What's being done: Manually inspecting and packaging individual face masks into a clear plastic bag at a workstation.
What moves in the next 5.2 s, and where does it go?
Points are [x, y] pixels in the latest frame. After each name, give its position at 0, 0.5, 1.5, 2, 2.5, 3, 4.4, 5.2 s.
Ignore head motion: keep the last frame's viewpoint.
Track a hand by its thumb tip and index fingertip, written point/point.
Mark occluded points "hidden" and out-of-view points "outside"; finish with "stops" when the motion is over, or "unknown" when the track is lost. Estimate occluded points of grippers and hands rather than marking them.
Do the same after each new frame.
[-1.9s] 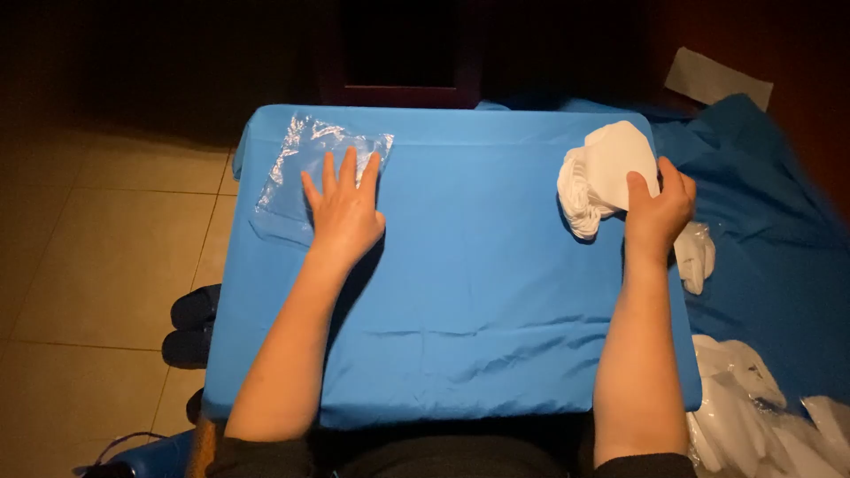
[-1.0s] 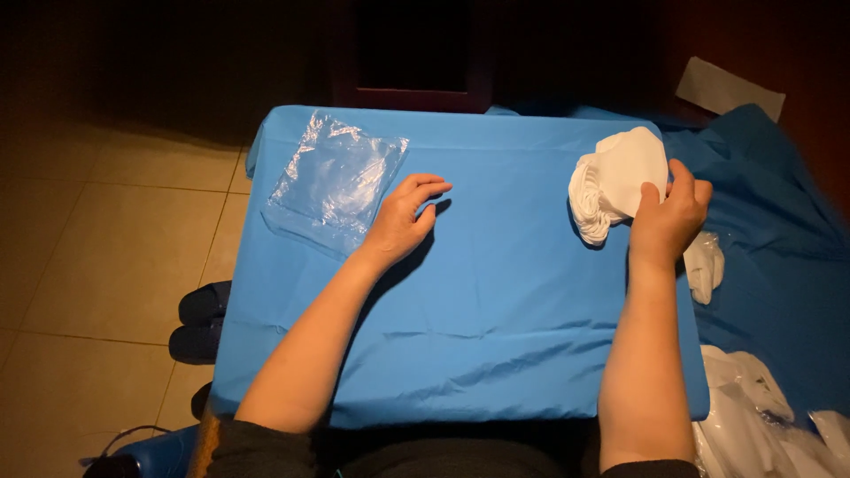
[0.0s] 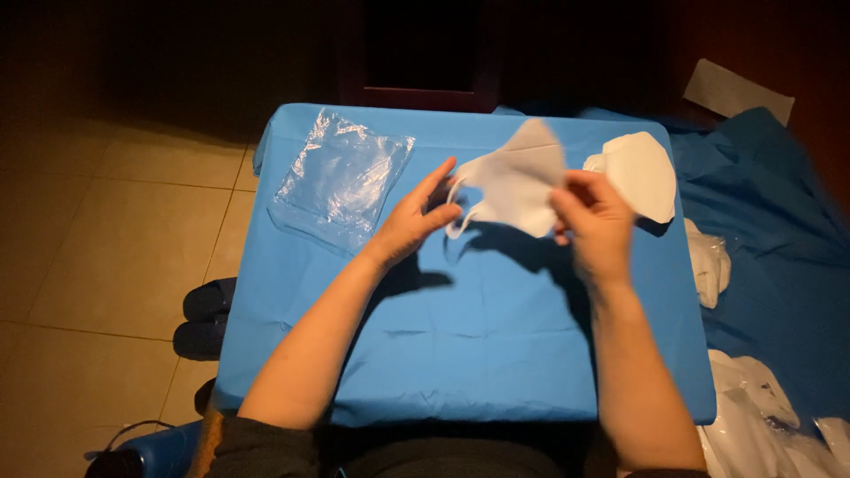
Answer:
white folded face mask: [518, 181] [499, 197] [501, 202] [501, 202] [501, 202] hidden hidden hidden
white folded face mask: [640, 174] [640, 174] [640, 174] [638, 174] [634, 163] [512, 176] [502, 200] [502, 200]
left hand: [461, 211]/[451, 159] [437, 200]/[444, 189] [442, 204]/[441, 194] [440, 201]/[441, 193] [440, 200]/[441, 194] [457, 204]/[450, 156] [444, 203]/[441, 186] [444, 201]/[439, 186]
right hand: [551, 190]/[561, 176] [534, 204]/[533, 181] [649, 185]/[666, 157] [643, 195]/[678, 179] [674, 177]/[671, 176] [538, 198]/[547, 165] [661, 184]/[677, 157] [662, 193]/[674, 183]

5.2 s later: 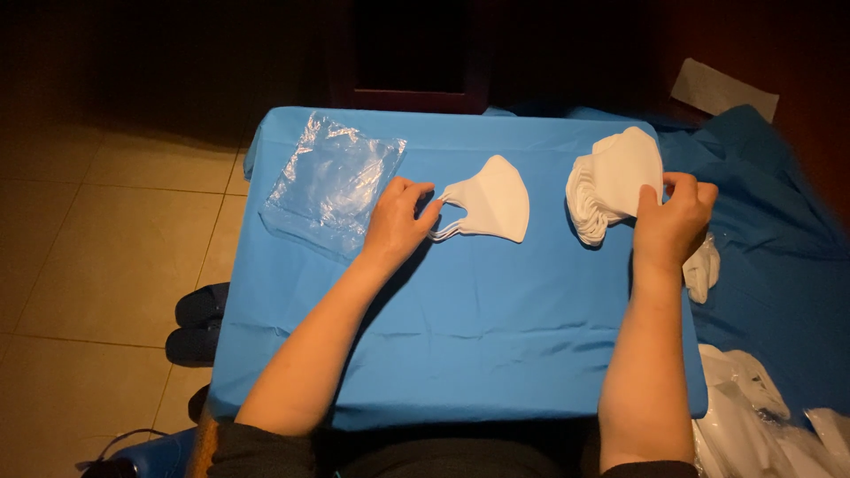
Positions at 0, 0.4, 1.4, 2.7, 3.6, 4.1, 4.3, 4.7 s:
white folded face mask: [627, 170] [635, 155] [489, 196] [495, 203] stops
white folded face mask: hidden hidden [626, 174] [625, 172] [627, 170] [624, 169] [626, 164] [520, 173]
left hand: [437, 202]/[432, 187] [441, 201]/[430, 177] [433, 205]/[436, 187] [437, 204]/[434, 190] [437, 205]/[433, 188] [438, 205]/[433, 187] [439, 204]/[434, 189] [467, 217]/[445, 153]
right hand: [652, 190]/[663, 181] [665, 171]/[669, 168] [525, 205]/[524, 178] [633, 193]/[665, 180] [633, 195]/[667, 169] [637, 196]/[661, 165] [663, 178]/[658, 173] [561, 184]/[564, 168]

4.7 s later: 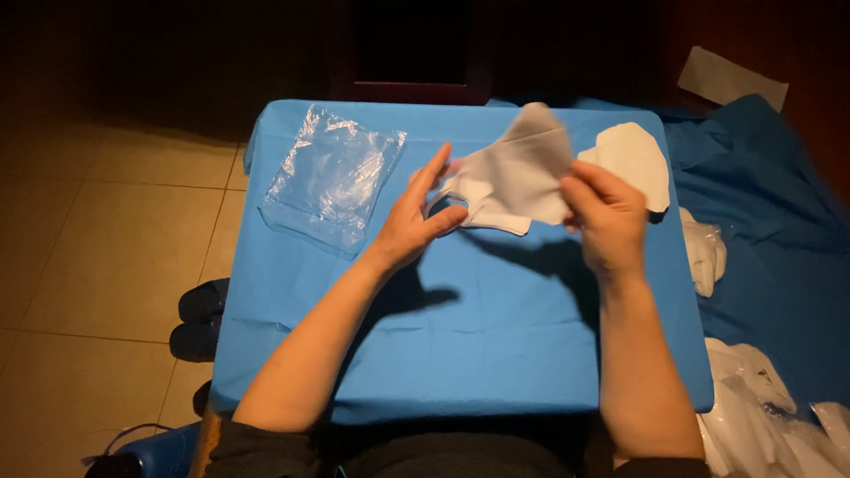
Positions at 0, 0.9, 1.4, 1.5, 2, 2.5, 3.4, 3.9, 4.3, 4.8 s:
white folded face mask: [522, 167] [491, 191] [497, 193] [497, 193] [497, 193] [497, 193] hidden hidden hidden hidden
white folded face mask: [634, 161] [634, 161] [634, 161] [634, 161] [634, 165] [637, 161] [496, 187] stops
left hand: [468, 213]/[446, 147] [440, 204]/[439, 183] [452, 200]/[436, 181] [443, 191]/[439, 176] [439, 187]/[440, 179] [441, 188]/[441, 179] [436, 193]/[439, 171] [442, 208]/[437, 185] [443, 197]/[436, 178] [443, 196]/[437, 179]
right hand: [564, 178]/[567, 162] [522, 202]/[514, 192] [623, 176]/[635, 151] [652, 181]/[679, 156] [639, 189]/[672, 172] [676, 173]/[678, 166] [528, 201]/[530, 172] [527, 211]/[521, 197] [640, 180]/[676, 149] [635, 187]/[669, 164]

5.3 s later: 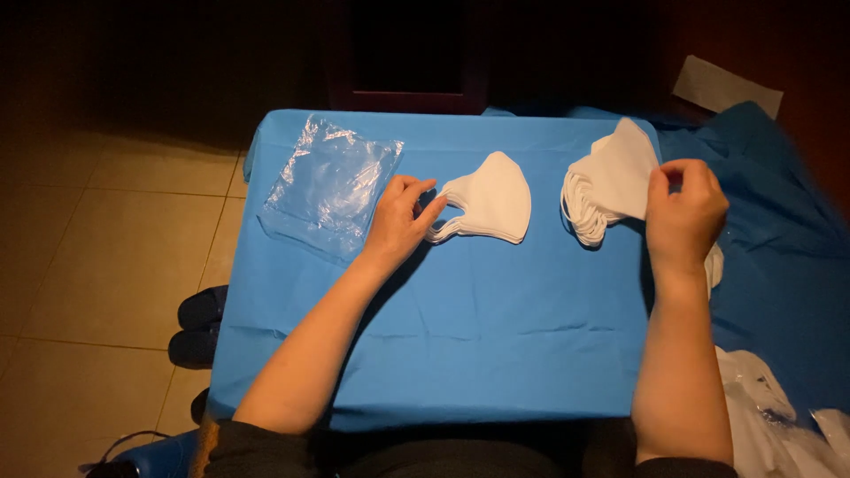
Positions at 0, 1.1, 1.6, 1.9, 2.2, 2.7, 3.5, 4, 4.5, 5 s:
white folded face mask: [620, 170] [491, 196] [488, 197] [493, 197] [493, 197] [493, 197] hidden hidden hidden hidden
white folded face mask: hidden [622, 171] [622, 171] [622, 171] [622, 171] [623, 170] [502, 180] [497, 192] [491, 197] [493, 198]
left hand: [441, 200]/[435, 182] [437, 207]/[436, 184] [438, 210]/[434, 188] [446, 207]/[434, 188] [442, 203]/[435, 184] [442, 203]/[435, 184] [454, 217]/[436, 157] [434, 200]/[436, 172] [436, 212]/[436, 189] [444, 207]/[433, 186]
right hand: [664, 174]/[663, 176] [525, 200]/[517, 181] [523, 202]/[514, 192] [600, 177]/[611, 149] [626, 186]/[673, 160] [642, 184]/[656, 164] [541, 187]/[547, 163] [532, 197]/[531, 167] [522, 199]/[515, 184] [580, 172]/[575, 156]

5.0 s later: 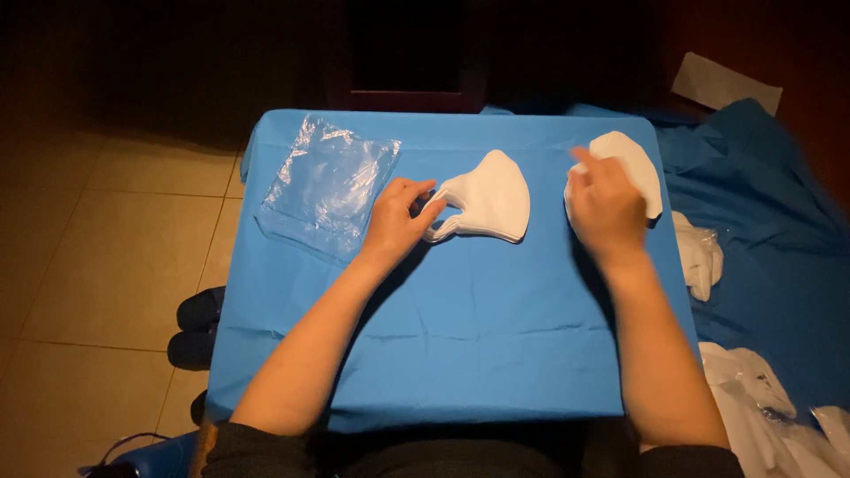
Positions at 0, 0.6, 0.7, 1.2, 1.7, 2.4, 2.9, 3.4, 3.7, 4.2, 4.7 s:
white folded face mask: [628, 165] [622, 172] [621, 172] [619, 159] [499, 188] [489, 195] [486, 195] [483, 195] [484, 195] [491, 205] [491, 205]
left hand: [443, 206]/[432, 185] [436, 197]/[435, 182] [437, 197]/[436, 182] [436, 196]/[433, 180] [456, 212]/[444, 160] [433, 208]/[435, 190] [441, 215]/[435, 193] [432, 211]/[433, 197] [432, 209]/[433, 194] [439, 210]/[432, 189] [440, 204]/[434, 186]
right hand: [580, 169]/[575, 153] [632, 183]/[658, 167] [632, 182]/[658, 167] [659, 158]/[658, 158] [535, 192]/[537, 177] [525, 196]/[522, 174] [522, 199]/[519, 182] [525, 203]/[517, 177] [526, 203]/[518, 178] [554, 182]/[555, 153] [630, 184]/[665, 161]

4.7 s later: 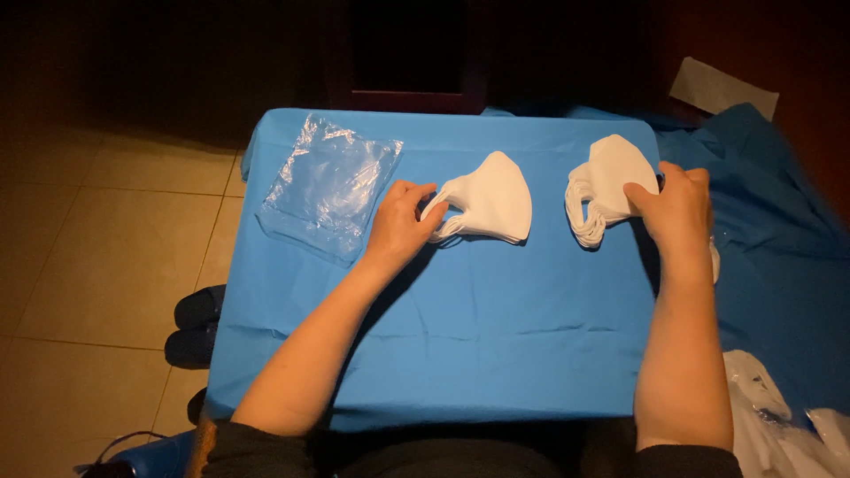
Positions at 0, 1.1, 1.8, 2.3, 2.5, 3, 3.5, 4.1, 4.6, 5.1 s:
white folded face mask: [620, 175] [520, 180] [499, 190] [493, 196] [492, 195] [497, 197] [497, 197] [497, 197] hidden hidden
white folded face mask: hidden [622, 173] [622, 173] [622, 173] [622, 173] [622, 173] [620, 174] [618, 161] [495, 181] [496, 188]
left hand: [442, 205]/[435, 187] [466, 224]/[438, 152] [441, 205]/[443, 182] [440, 216]/[440, 188] [433, 211]/[438, 191] [448, 208]/[436, 183] [444, 201]/[437, 180] [442, 201]/[433, 178] [464, 210]/[444, 154] [442, 204]/[444, 180]
right hand: [630, 187]/[666, 165] [557, 194]/[553, 198] [530, 200]/[532, 169] [523, 207]/[523, 185] [521, 208]/[520, 188] [606, 178]/[625, 148] [625, 190]/[659, 169] [668, 164]/[664, 157] [544, 194]/[539, 181] [536, 194]/[535, 167]

